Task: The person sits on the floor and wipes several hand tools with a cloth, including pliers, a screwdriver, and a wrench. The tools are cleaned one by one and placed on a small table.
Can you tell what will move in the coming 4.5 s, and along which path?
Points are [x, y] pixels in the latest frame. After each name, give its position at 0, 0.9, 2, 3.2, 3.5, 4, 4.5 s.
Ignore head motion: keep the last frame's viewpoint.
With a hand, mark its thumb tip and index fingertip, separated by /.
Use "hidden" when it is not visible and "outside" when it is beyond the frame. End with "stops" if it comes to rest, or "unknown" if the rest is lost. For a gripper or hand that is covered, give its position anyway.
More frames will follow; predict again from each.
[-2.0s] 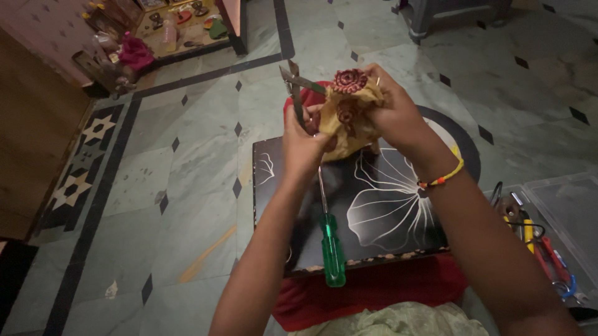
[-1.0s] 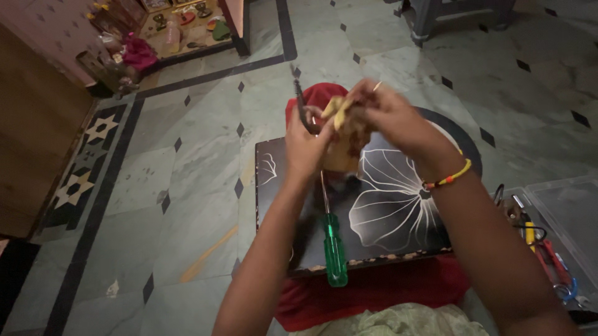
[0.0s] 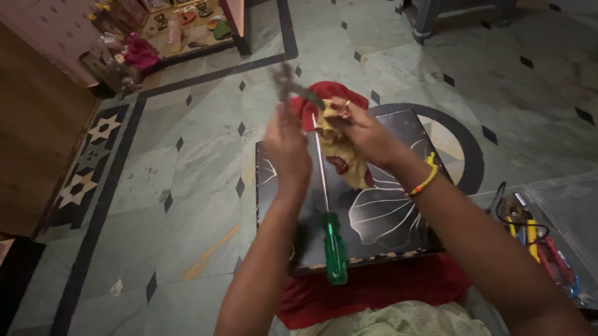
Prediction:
green-handled cutting pliers: [292, 93] [280, 93] [346, 92] [270, 86] [270, 79] [341, 95] [348, 96]
yellow cloth with red pattern: [342, 147] [343, 141] [350, 117] [333, 141] [341, 139] [348, 125] [353, 121]
left hand: [280, 106]/[301, 124] [265, 105]/[292, 113] [323, 111]/[323, 116] [262, 111]/[275, 122] [271, 109]/[277, 119] [337, 120]/[329, 115] [323, 109]/[307, 95]
right hand: [335, 116]/[326, 104] [332, 114]/[324, 110] [370, 83]/[350, 76] [326, 124]/[316, 119] [334, 111]/[327, 104] [352, 93]/[332, 98] [355, 96]/[348, 105]

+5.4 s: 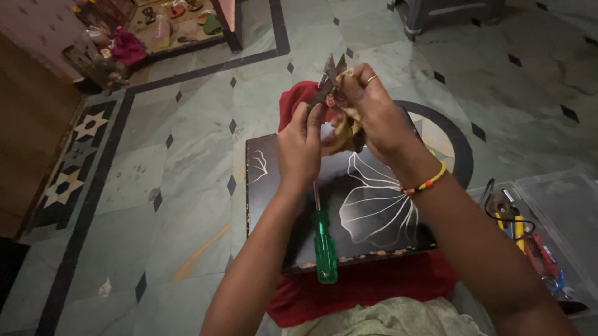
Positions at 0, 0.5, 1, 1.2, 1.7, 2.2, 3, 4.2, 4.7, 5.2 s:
green-handled cutting pliers: [326, 90] [327, 89] [315, 82] [286, 80] [326, 90] [342, 95] [350, 102] [331, 98] [327, 90] [298, 84]
yellow cloth with red pattern: [345, 121] [344, 129] [335, 126] [337, 138] [361, 82] [361, 93] [373, 89] [354, 128] [346, 141] [330, 129]
left hand: [317, 108]/[316, 116] [315, 107]/[314, 119] [303, 103]/[309, 103] [280, 100]/[292, 113] [311, 104]/[309, 111] [336, 113]/[328, 125] [343, 117]/[334, 126] [317, 104]/[324, 109] [316, 106]/[313, 114] [289, 102]/[294, 95]
right hand: [356, 71]/[338, 81] [348, 78]/[334, 90] [334, 91]/[327, 94] [325, 101]/[316, 106] [369, 73]/[367, 62] [369, 69]/[362, 64] [371, 65]/[371, 64] [367, 75]/[341, 87] [339, 85]/[317, 80] [340, 96]/[326, 98]

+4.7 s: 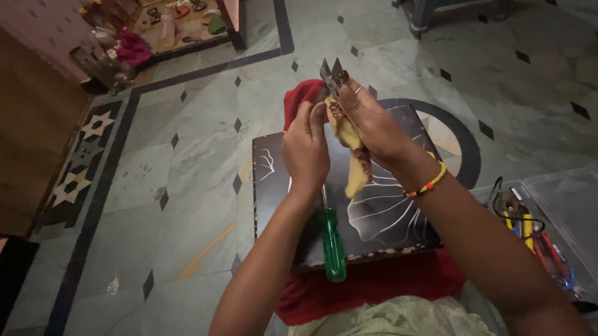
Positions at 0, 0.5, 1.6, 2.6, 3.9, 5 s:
green-handled cutting pliers: [331, 90] [304, 83] [315, 114] [358, 139] [340, 167] [340, 167]
yellow cloth with red pattern: [349, 140] [334, 128] [363, 115] [374, 124] [421, 75] hidden
left hand: [319, 105]/[317, 113] [292, 102]/[297, 95] [302, 117]/[309, 130] [358, 147]/[355, 141] [386, 151]/[387, 123] [358, 155]/[363, 143]
right hand: [343, 85]/[321, 80] [344, 95]/[330, 97] [360, 74]/[364, 76] [376, 127]/[374, 116] [404, 76]/[430, 57] [390, 147]/[390, 136]

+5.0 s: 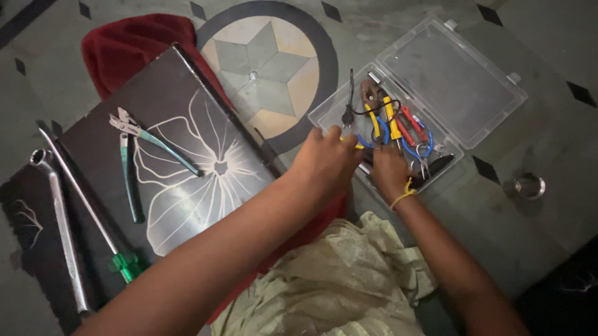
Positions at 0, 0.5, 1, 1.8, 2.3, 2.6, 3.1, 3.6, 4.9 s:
yellow cloth with red pattern: hidden [409, 167] [348, 213] [302, 137] [329, 114] [346, 99] [317, 122] [344, 101] [365, 126]
black L-shaped plastic bracket: [411, 175] [387, 164] [282, 175] [310, 162] [315, 165] [309, 155] [308, 157] [309, 156] [304, 145]
left hand: [346, 170]/[350, 158] [363, 153]/[359, 133] [266, 147]/[292, 145] [289, 135]/[309, 137] [299, 130]/[313, 131] [290, 131]/[308, 138] [286, 132]/[304, 135] [289, 133]/[308, 137] [327, 145]/[296, 115]
right hand: [379, 161]/[378, 151] [397, 159]/[404, 142] [337, 235]/[324, 232] [309, 153]/[301, 140] [330, 132]/[324, 128] [347, 105]/[348, 101] [322, 125]/[316, 116] [347, 100]/[347, 95] [374, 94]/[375, 82]

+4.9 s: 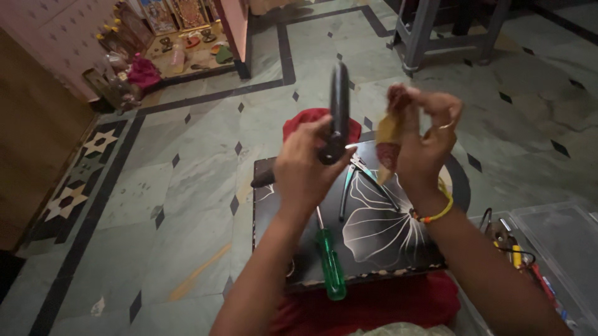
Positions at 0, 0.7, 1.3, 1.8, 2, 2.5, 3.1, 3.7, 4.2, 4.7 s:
yellow cloth with red pattern: [391, 133] [358, 145] [353, 185] [378, 155] [367, 171] hidden hidden [367, 182] stops
black L-shaped plastic bracket: [331, 149] [338, 161] [342, 169] [347, 169] [344, 165] [345, 167] [350, 166] [350, 165] [346, 163] [352, 166]
left hand: [352, 151]/[326, 121] [360, 159]/[330, 157] [345, 157]/[337, 158] [346, 161]/[335, 164] [337, 153]/[330, 161] [341, 155]/[335, 161] [350, 157]/[341, 164] [347, 157]/[336, 165] [341, 153]/[334, 159] [352, 159]/[341, 165]
right hand: [401, 105]/[403, 94] [362, 132]/[352, 122] [337, 192]/[346, 150] [380, 130]/[384, 128] [384, 133]/[381, 137] [353, 165]/[351, 155] [361, 156]/[357, 150] [377, 142]/[372, 141] [381, 139]/[377, 136] [368, 143]/[367, 142]

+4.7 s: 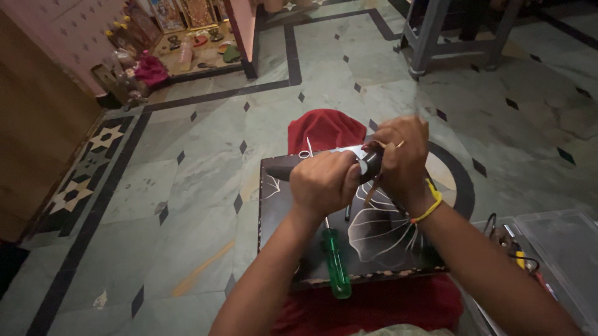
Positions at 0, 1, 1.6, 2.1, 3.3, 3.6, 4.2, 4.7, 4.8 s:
yellow cloth with red pattern: [372, 182] [370, 160] [398, 170] [364, 185] [332, 168] [332, 158] [354, 178] [327, 145] [325, 145]
black L-shaped plastic bracket: [359, 168] [357, 148] [410, 151] [347, 168] [322, 173] [328, 172] [337, 174] [330, 180] [328, 180]
left hand: [359, 160]/[348, 166] [362, 151]/[341, 155] [348, 140]/[328, 128] [302, 132]/[327, 136] [274, 126]/[298, 136] [289, 128]/[312, 140] [312, 122]/[332, 137] [302, 124]/[317, 135] [294, 123]/[312, 135]
right hand: [376, 145]/[374, 145] [390, 122]/[363, 123] [429, 102]/[392, 121] [360, 134]/[342, 134] [328, 157]/[326, 144] [335, 156]/[333, 144] [347, 151]/[338, 151] [327, 165]/[330, 158] [326, 169]/[328, 164]

